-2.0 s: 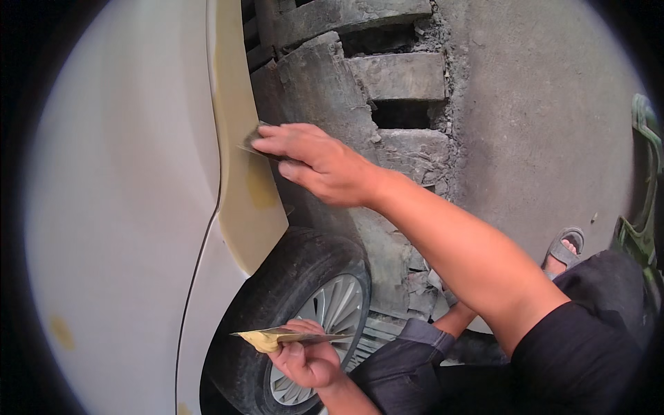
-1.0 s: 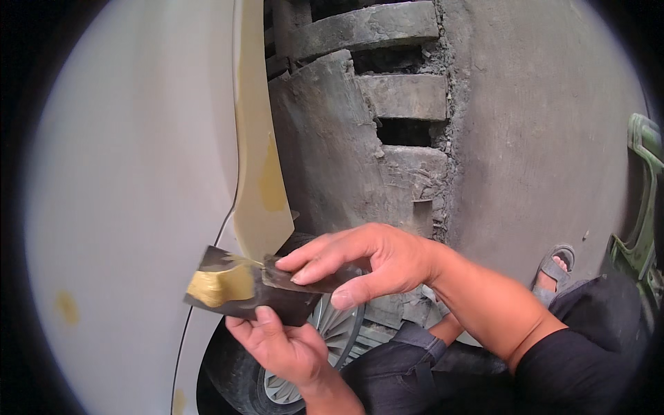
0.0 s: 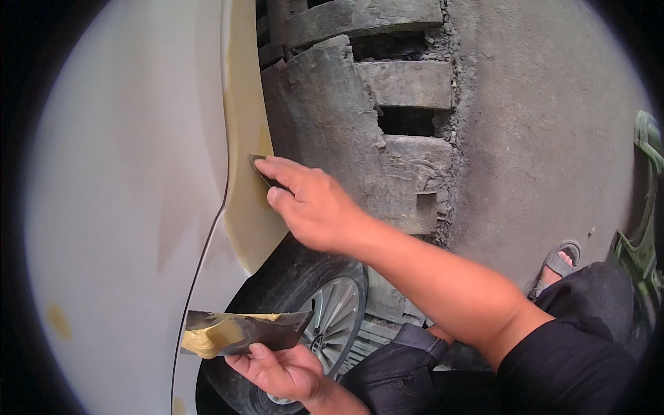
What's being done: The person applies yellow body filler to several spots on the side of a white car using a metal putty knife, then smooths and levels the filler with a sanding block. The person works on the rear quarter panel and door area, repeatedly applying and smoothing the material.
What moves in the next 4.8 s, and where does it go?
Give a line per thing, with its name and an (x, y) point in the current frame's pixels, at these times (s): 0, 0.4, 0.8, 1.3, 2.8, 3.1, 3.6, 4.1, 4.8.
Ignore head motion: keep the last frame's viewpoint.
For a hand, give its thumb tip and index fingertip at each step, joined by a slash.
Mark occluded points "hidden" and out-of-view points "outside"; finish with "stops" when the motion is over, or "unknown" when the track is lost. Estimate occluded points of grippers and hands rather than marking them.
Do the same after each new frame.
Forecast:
metal plate with yellow filler: (245, 332) (241, 335) (245, 339) (248, 340) (257, 331) (257, 326) (260, 329) (252, 332) (251, 329)
thin metal putty scraper: (270, 175) (288, 223) (296, 151) (296, 213) (295, 201) (301, 178) (263, 135) (281, 217) (302, 160)
left hand: (252, 353)/(225, 329) (247, 353)/(219, 329) (252, 357)/(225, 335) (254, 358)/(227, 337) (265, 349)/(235, 327) (264, 345)/(236, 323) (267, 347)/(239, 325) (260, 349)/(233, 326) (257, 350)/(232, 327)
right hand: (276, 190)/(266, 162) (285, 255)/(266, 226) (302, 175)/(285, 146) (306, 238)/(280, 226) (307, 227)/(289, 201) (315, 202)/(300, 171) (273, 149)/(265, 128) (279, 239)/(273, 206) (309, 179)/(300, 150)

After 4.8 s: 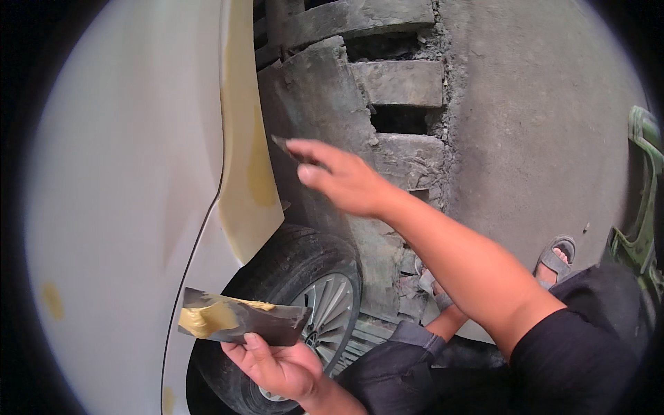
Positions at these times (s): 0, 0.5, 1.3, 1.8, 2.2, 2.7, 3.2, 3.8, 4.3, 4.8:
thin metal putty scraper: (295, 155) (294, 213) (286, 173) (281, 144) (262, 139) (271, 215) (286, 302) (281, 206) (286, 176) (292, 187)
right hand: (302, 172)/(294, 145) (302, 224)/(290, 203) (295, 156)/(284, 136) (292, 160)/(279, 135) (269, 154)/(264, 139) (267, 233)/(265, 202) (326, 313)/(289, 294) (289, 226)/(281, 198) (296, 201)/(288, 170) (303, 207)/(293, 180)

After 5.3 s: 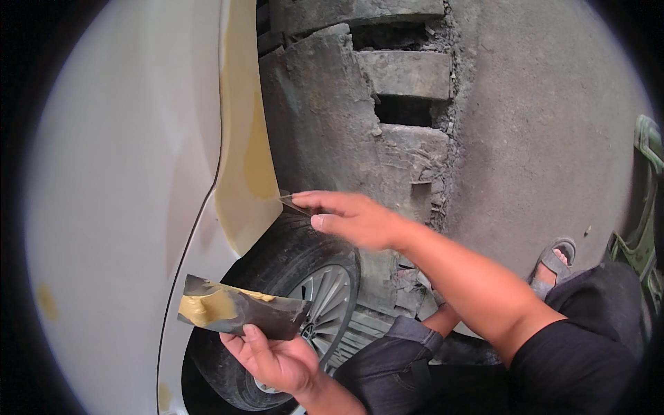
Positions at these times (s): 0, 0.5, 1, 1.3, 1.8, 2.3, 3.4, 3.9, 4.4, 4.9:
metal plate with yellow filler: (243, 310) (235, 302) (228, 303) (228, 309) (274, 343) (304, 349) (291, 345) (289, 339) (279, 333) (268, 326)
thin metal putty scraper: (302, 207) (312, 211) (282, 226) (291, 265) (274, 223) (270, 219) (264, 211) (272, 197) (265, 246) (293, 324)
left hand: (243, 331)/(223, 308) (238, 324)/(215, 302) (246, 327)/(213, 310) (247, 333)/(216, 317) (288, 362)/(264, 345) (311, 366)/(293, 349) (302, 364)/(283, 345) (298, 359)/(281, 340) (290, 353)/(272, 333) (292, 352)/(267, 329)
right hand: (313, 223)/(299, 202) (336, 230)/(308, 209) (308, 262)/(276, 244) (317, 291)/(281, 287) (293, 252)/(261, 247) (289, 252)/(265, 248) (286, 241)/(257, 242) (284, 224)/(258, 225) (298, 267)/(263, 267) (322, 342)/(292, 342)

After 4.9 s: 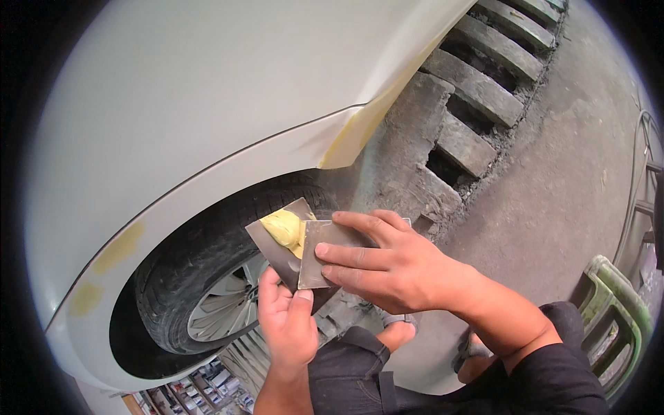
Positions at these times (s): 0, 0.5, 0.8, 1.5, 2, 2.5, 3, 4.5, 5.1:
metal plate with yellow filler: (292, 249) (268, 255) (269, 258) (269, 257) (269, 258) (268, 258) (266, 258) (280, 266) (279, 265)
thin metal putty scraper: (342, 253) (376, 163) (371, 152) (380, 144) (379, 146) (381, 157) (371, 171) (374, 183) (378, 165)
left hand: (304, 289)/(287, 253) (279, 293)/(258, 262) stops
right hand: (356, 285)/(336, 269) (372, 191)/(357, 169) (362, 179)/(347, 157) (373, 173)/(357, 149) (364, 175)/(353, 150) (364, 187)/(351, 161) (357, 202)/(344, 177) (371, 213)/(353, 196) (365, 189)/(351, 170)

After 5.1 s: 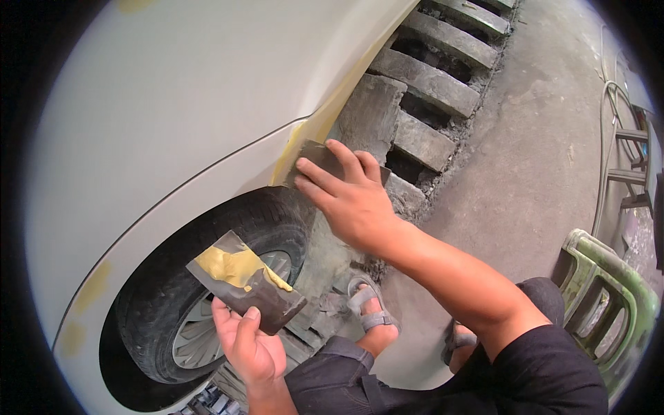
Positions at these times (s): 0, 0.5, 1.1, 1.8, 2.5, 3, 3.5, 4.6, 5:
metal plate with yellow filler: (245, 285) (245, 284) (244, 282) (243, 282) (254, 282) (256, 252) (280, 222) (258, 242) (263, 239)
thin metal putty scraper: (330, 174) (334, 164) (352, 164) (327, 188) (302, 277) (368, 211) (385, 209) (372, 92) (377, 92)
right hand: (320, 200)/(303, 183) (325, 189)/(308, 173) (343, 186)/(323, 167) (321, 214)/(302, 195) (320, 306)/(295, 277) (374, 238)/(364, 214) (382, 249)/(374, 226) (363, 113)/(346, 90) (367, 112)/(348, 90)

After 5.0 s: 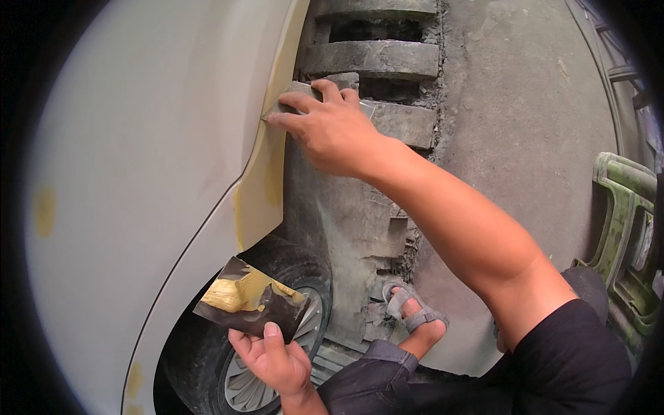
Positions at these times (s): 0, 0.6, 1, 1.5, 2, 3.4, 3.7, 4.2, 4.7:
metal plate with yellow filler: (252, 301) (254, 301) (255, 300) (256, 297) (257, 300) (189, 364) (168, 351) (96, 343) outside
thin metal putty scraper: (306, 109) (309, 127) (310, 126) (307, 107) (299, 144) (348, 210) (458, 26) (558, 3) (507, 26)
left hand: (270, 328)/(236, 304) (272, 327)/(237, 303) (273, 326)/(239, 302) (274, 323)/(242, 298) (275, 327)/(244, 301) (229, 380)/(170, 363) (212, 396)/(139, 349) (115, 367)/(70, 303) (391, 8)/outside
right hand: (305, 134)/(277, 123) (306, 147)/(276, 136) (303, 142)/(277, 131) (305, 133)/(281, 119) (307, 157)/(282, 144) (377, 261)/(342, 241) (495, 79)/(452, 31) (589, 29)/outside (512, 13)/(488, 15)

